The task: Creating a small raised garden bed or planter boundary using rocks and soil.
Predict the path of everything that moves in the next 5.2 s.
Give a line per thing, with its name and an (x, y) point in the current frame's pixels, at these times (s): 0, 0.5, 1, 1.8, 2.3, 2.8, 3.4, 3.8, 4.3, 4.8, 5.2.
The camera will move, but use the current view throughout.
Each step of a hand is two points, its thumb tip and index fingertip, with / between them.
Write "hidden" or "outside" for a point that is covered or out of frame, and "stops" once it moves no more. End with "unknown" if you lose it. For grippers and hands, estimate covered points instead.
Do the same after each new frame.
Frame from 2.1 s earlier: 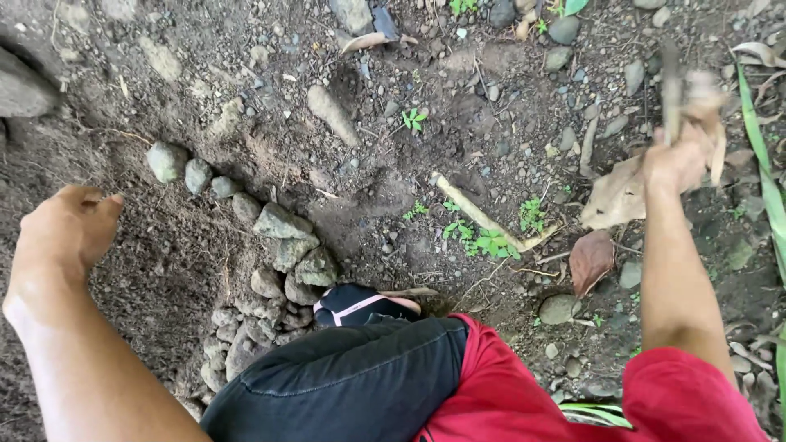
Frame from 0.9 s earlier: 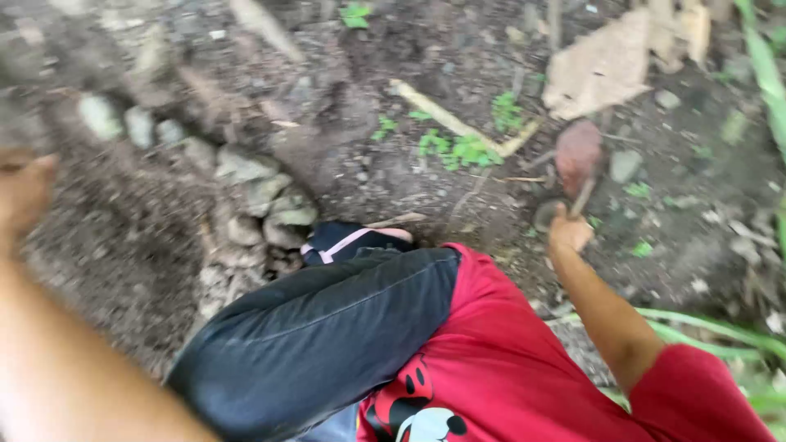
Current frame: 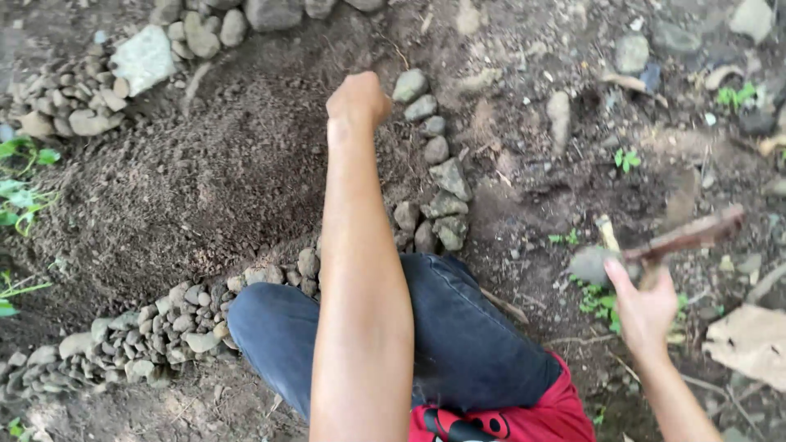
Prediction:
flat bamboo stick: (657, 252) (491, 11) (421, 25) (709, 23) outside outside (486, 70) (500, 21) (511, 126) (477, 79) (680, 167)
reddish-brown leaf: (694, 232) outside outside outside outside outside outside outside outside outside hidden
round pale grey-green stone: (594, 264) (449, 49) (402, 54) (390, 49) stops
small cream stone: hidden hidden hidden hidden hidden hidden (474, 38) (473, 32) (418, 70) stops
left hand: (375, 98)/(372, 94) (332, 127)/(322, 124) (321, 138)/(310, 139) (334, 124)/(321, 117) (336, 117)/(324, 110) (327, 117)/(313, 115) (332, 107)/(321, 106) (338, 101)/(327, 99) (343, 97)/(332, 90) (351, 95)/(338, 86) (351, 96)/(340, 87)
right hand: (612, 263)/(631, 264) (458, 37)/(478, 35) (408, 49)/(429, 48) (706, 1)/(681, 23) (593, 30)/(599, 20) outside (531, 82)/(514, 79) (540, 50)/(525, 41) (546, 153)/(538, 138) (500, 122)/(498, 103) (666, 205)/(673, 195)

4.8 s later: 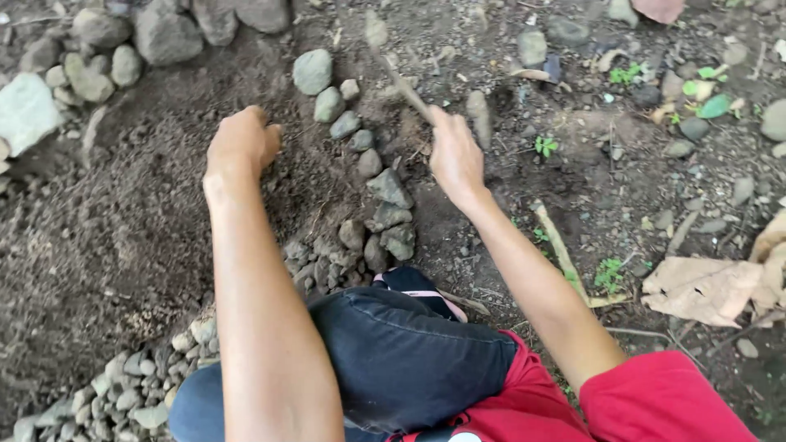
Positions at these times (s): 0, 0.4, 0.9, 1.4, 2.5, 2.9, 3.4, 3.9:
flat bamboo stick: (411, 96) (623, 155) (704, 128) (637, 130) (593, 161) stops
small dark grey-brown stone: hidden (650, 96) (650, 96) (650, 96) (635, 116) (652, 120) (432, 165) (371, 131)
left hand: (280, 128)/(264, 119) (281, 129)/(266, 119) (278, 130)/(260, 115) (272, 126)/(257, 118) (266, 133)/(251, 121) (272, 131)/(254, 122) (258, 127)/(246, 122) (260, 137)/(243, 127)
right hand: (443, 132)/(437, 113) (610, 187)/(615, 176) (702, 161)/(702, 151) (646, 159)/(647, 157) (626, 130)/(650, 106) (643, 141)/(667, 124) (436, 172)/(441, 151) (508, 124)/(512, 116)

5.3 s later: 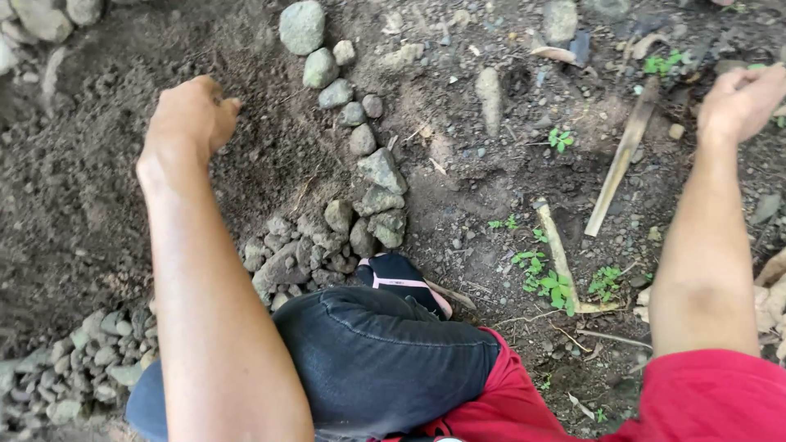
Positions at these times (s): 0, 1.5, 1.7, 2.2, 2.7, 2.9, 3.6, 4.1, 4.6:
smooth blue-grey stone: (747, 120) (747, 120) (747, 120) (747, 120) (747, 120) (747, 120) (751, 117) (735, 127) (721, 137)
left hand: (235, 104)/(215, 89) (237, 100)/(223, 90) (239, 100)/(225, 93) (259, 88)/(243, 74) (264, 88)/(245, 75) (257, 91)/(238, 79) stops
right hand: (729, 82)/(753, 74) (405, 139)/(410, 119) (395, 140)/(403, 116) (558, 144)/(563, 137) (726, 149)/(737, 136) (728, 162)/(754, 131) (758, 130)/(765, 120) (733, 133)/(747, 117) (699, 144)/(718, 125)

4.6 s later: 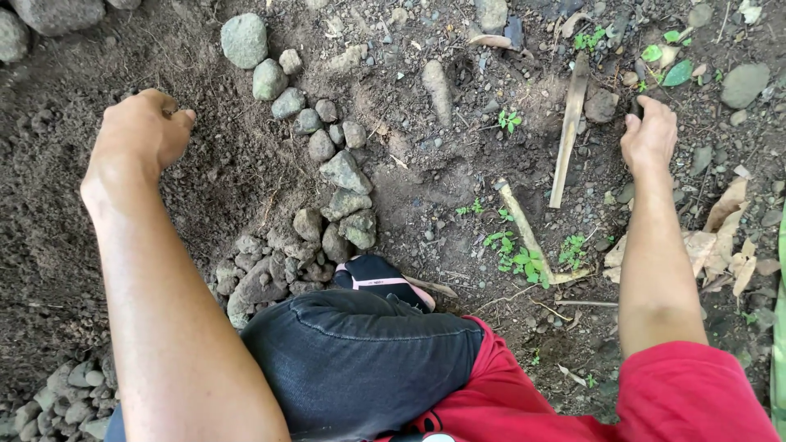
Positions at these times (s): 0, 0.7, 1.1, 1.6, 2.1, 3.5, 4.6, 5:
rough grey-brown stone: (601, 106) (580, 107) (301, 146) (234, 103) (172, 85) (172, 85) (172, 85) (218, 64)
smooth blue-grey stone: (637, 108) hidden hidden hidden (345, 92) hidden (383, 97) (383, 97)
left hand: (189, 116)/(170, 105) (193, 122)/(173, 113) (182, 126)/(163, 125) (164, 153)/(161, 143) (159, 147)/(150, 133) (151, 155)/(147, 144) (150, 156)/(150, 148) (150, 161)/(145, 147)
right hand: (627, 119)/(641, 99) (590, 120)/(611, 97) (377, 130)/(368, 103) (316, 87)/(295, 57) (325, 106)/(317, 86) (293, 63)/(298, 44) (322, 60)/(313, 52) (296, 45)/(275, 22)

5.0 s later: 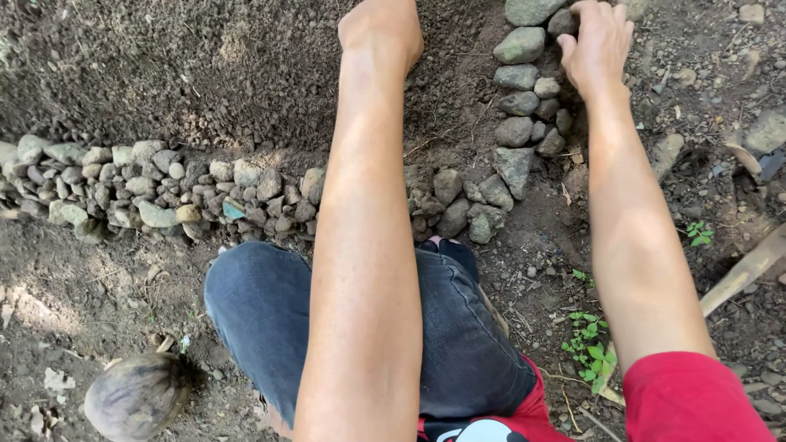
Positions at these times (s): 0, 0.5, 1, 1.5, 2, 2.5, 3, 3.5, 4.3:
flat bamboo stick: (744, 270) (744, 270) (774, 311) outside outside outside outside outside outside
rough grey-brown stone: (562, 22) (600, 47) (627, 65) stops
narrow curled dry leaf: (744, 158) (744, 158) (744, 158) (744, 158) (744, 158) (744, 158) (755, 201) outside outside
left hand: (394, 40)/(398, 24) (424, 31)/(411, 16) (516, 60)/(507, 30) (532, 214)/(523, 179) (541, 239)/(526, 196) (541, 236)/(528, 193) (540, 237)/(530, 194) (535, 235)/(524, 192) (533, 239)/(521, 195)
right hand: (566, 40)/(574, 9) (552, 94)/(548, 66) (694, 311)/(734, 314) (763, 307)/outside outside outside (780, 278)/outside outside outside

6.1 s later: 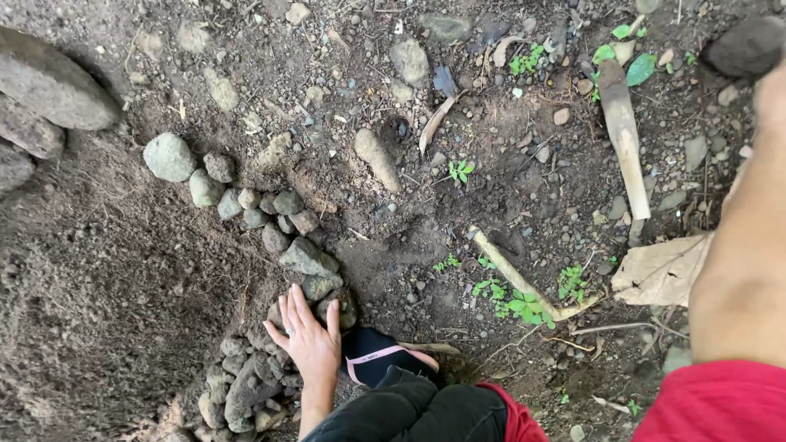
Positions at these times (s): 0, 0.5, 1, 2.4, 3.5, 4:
large flat grey stone: hidden hidden (455, 123) (60, 148) (25, 183) (25, 183)
left hand: (335, 302)/(292, 285) (335, 293)/(290, 282) (335, 280)/(289, 271) (329, 279)/(280, 271) (324, 267)/(276, 260) (301, 271)/(256, 257)

